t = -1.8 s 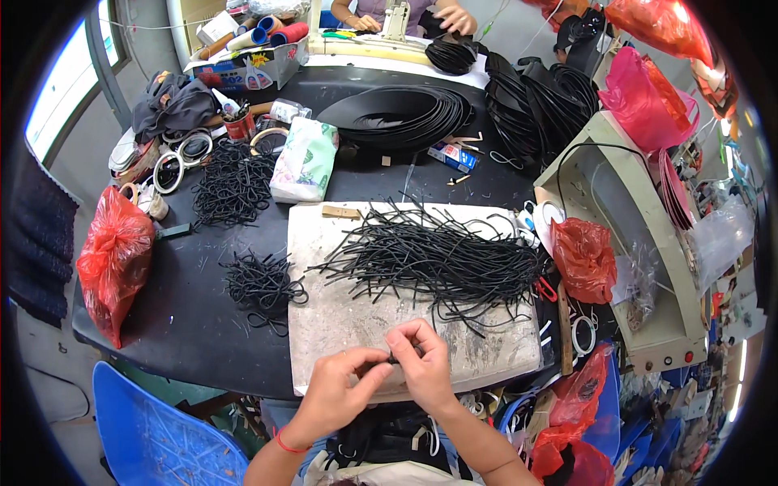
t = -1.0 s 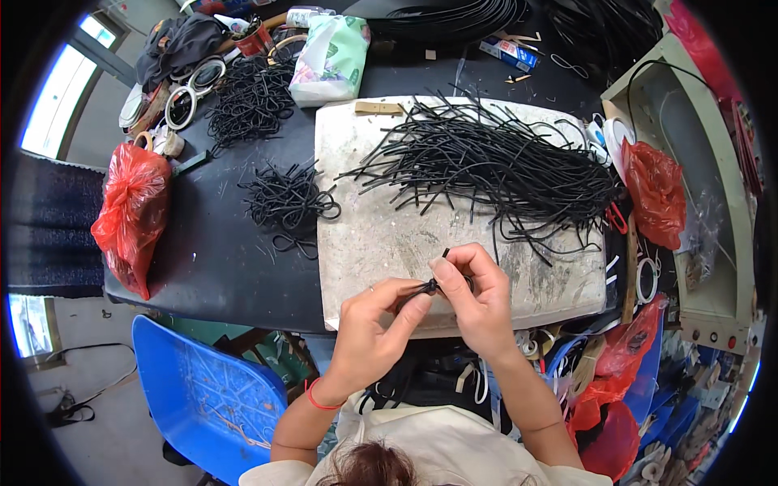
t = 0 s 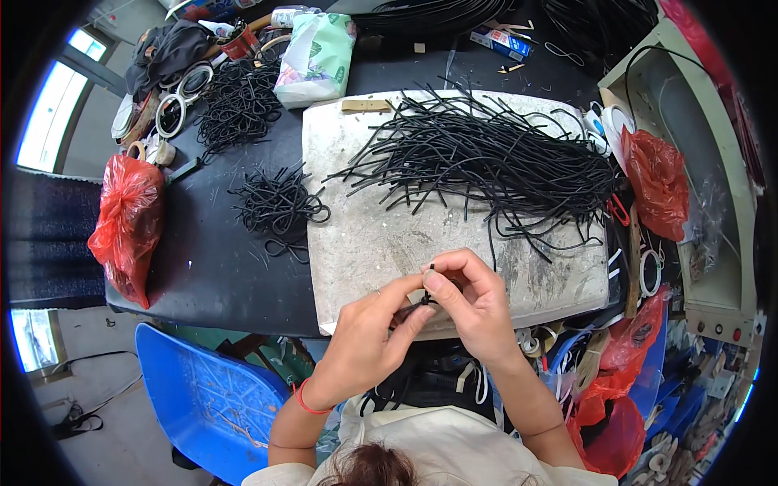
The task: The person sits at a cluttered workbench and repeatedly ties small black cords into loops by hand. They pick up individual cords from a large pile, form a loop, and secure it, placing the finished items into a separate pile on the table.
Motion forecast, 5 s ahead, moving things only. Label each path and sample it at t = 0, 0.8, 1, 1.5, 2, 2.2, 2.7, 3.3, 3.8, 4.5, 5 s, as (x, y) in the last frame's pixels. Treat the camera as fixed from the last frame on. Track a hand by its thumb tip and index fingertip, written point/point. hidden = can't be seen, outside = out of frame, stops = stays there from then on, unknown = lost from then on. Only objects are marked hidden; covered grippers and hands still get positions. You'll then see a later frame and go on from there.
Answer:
black cord: (427, 298) (427, 293) (425, 283) (424, 295) (426, 290) (426, 290) (412, 288) (404, 282) (414, 288) (430, 297) (414, 307)
left hand: (423, 310)/(424, 293) (419, 303)/(416, 290) (417, 295)/(417, 282) (421, 306)/(417, 288) (420, 302)/(417, 288) (420, 306)/(416, 295) (404, 301)/(403, 286) (383, 277)/(402, 281) (409, 299)/(412, 281) (423, 311)/(422, 302) (417, 312)/(415, 310)
right hand: (432, 275)/(429, 274) (434, 274)/(436, 289) (434, 277)/(438, 288) (430, 278)/(432, 284) (431, 271)/(435, 277) (429, 271)/(432, 278) (430, 274)/(423, 279) (443, 260)/(420, 272) (422, 276)/(419, 272) (427, 278)/(431, 276) (425, 292)/(426, 297)

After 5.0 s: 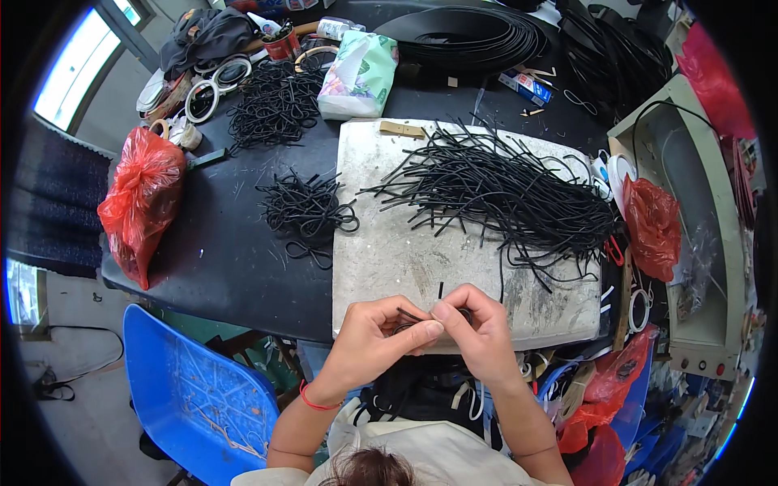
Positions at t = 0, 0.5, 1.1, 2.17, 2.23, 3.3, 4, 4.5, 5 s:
black cord: (430, 320) (440, 284) (428, 297) (439, 298) (439, 299) (441, 306) (445, 295) (437, 287) (437, 283)
left hand: (433, 324)/(430, 323) (424, 295)/(429, 280) (424, 294)/(431, 295) (431, 308)/(433, 303) (431, 307)/(433, 302) (433, 319)/(433, 309) (445, 305)/(443, 296) (440, 295)/(441, 293) (435, 290)/(436, 289)
right hand: (442, 306)/(442, 312) (454, 291)/(457, 285) (454, 301)/(450, 290) (452, 302)/(448, 296) (450, 306)/(446, 299) (444, 282)/(451, 303) (448, 271)/(451, 277) (443, 281)/(442, 285) (446, 277)/(447, 279)

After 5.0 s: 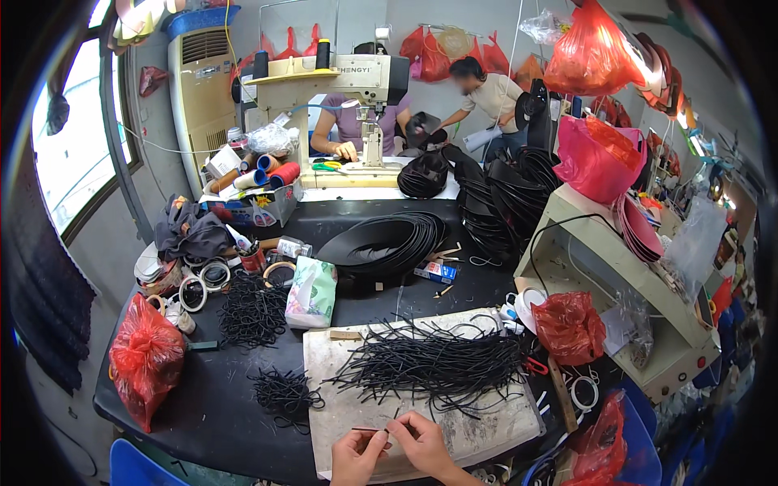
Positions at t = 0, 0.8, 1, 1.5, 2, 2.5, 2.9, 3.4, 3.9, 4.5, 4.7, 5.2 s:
left hand: (384, 435)/(387, 436) (379, 436)/(380, 432) (372, 428)/(382, 428) (374, 441)/(377, 432) (376, 445)/(380, 439) (385, 453)/(386, 448) (393, 451)/(390, 447) (388, 444)/(391, 454) (392, 448)/(386, 446) (366, 440)/(383, 439) (374, 444)/(384, 440) (363, 439)/(383, 444)
right hand: (390, 426)/(392, 428) (391, 427)/(394, 430) (411, 418)/(394, 429) (395, 438)/(390, 438) (394, 443)/(390, 442) (392, 442)/(392, 437) (392, 434)/(399, 435) (397, 438)/(395, 438) (397, 437)/(403, 441) (423, 423)/(398, 437) (414, 428)/(396, 439) (407, 432)/(391, 435)

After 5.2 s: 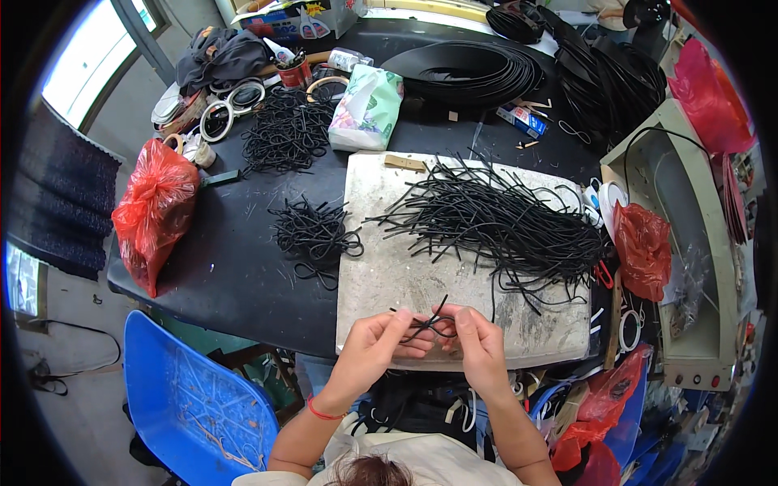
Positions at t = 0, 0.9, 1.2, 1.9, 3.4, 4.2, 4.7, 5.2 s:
black cord: (427, 324) (421, 331) (415, 329) (420, 325) (414, 311) (420, 312) stops
left hand: (404, 310)/(426, 320) (408, 328)/(412, 318) (406, 328)/(410, 317) (414, 330)/(419, 318) (404, 316)/(394, 281) (395, 308)/(407, 300) (402, 315)/(400, 291) (412, 322)/(414, 310)
right hand: (461, 311)/(438, 309) (427, 330)/(430, 329) (423, 336)/(421, 326) (430, 328)/(430, 326) (419, 316)/(421, 312) (447, 304)/(437, 305) (444, 317)/(438, 311) (426, 326)/(425, 318)

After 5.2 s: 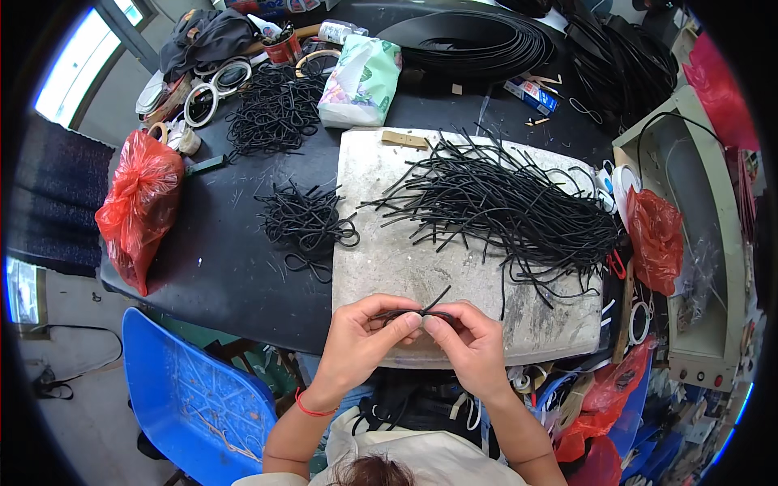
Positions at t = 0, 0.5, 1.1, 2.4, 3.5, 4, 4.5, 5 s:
black cord: (423, 312) (414, 309) (462, 262) (420, 295) (431, 302) (432, 299) (426, 313) (442, 320)
left hand: (415, 320)/(416, 305) (405, 311)/(406, 303) (415, 290)/(413, 258) (410, 292)/(424, 294) (422, 310)/(430, 291) (423, 306)/(423, 289) (427, 322)/(410, 288) (439, 336)/(439, 327)
right hand: (430, 323)/(429, 314) (420, 322)/(418, 312) (485, 268)/(483, 257) (443, 305)/(438, 290) (444, 320)/(438, 302) (439, 320)/(439, 311) (431, 312)/(436, 308) (446, 296)/(443, 296)

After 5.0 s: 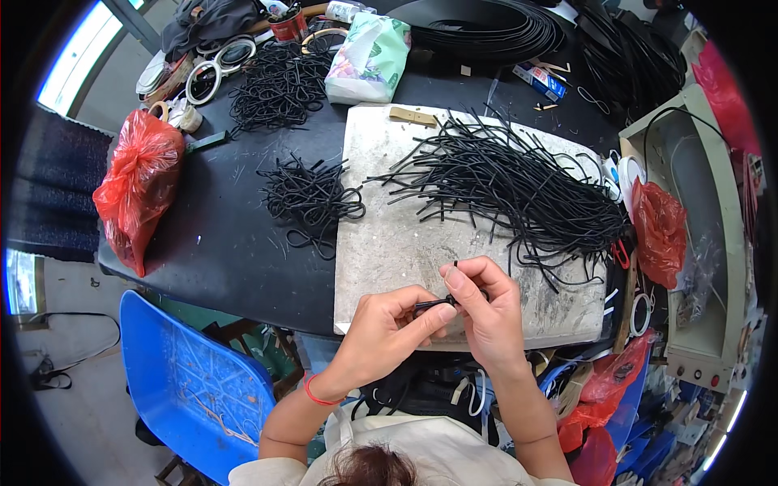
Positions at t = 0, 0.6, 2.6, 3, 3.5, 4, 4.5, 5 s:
black cord: (447, 300) (456, 306) (451, 307) (434, 274) (437, 285) (434, 288) (447, 300) (359, 242)
left hand: (444, 316)/(444, 308) (449, 322)/(454, 319) (450, 306)/(457, 301) (424, 282)/(431, 276) (430, 296)/(432, 289) (428, 299)/(429, 291) (441, 310)/(446, 292) (361, 253)/(360, 240)
right hand: (453, 275)/(450, 274) (467, 257)/(468, 271) (463, 269)/(448, 285) (466, 270)/(455, 258) (452, 297)/(448, 285) (464, 283)/(455, 283) (457, 282)/(460, 290) (487, 252)/(485, 245)

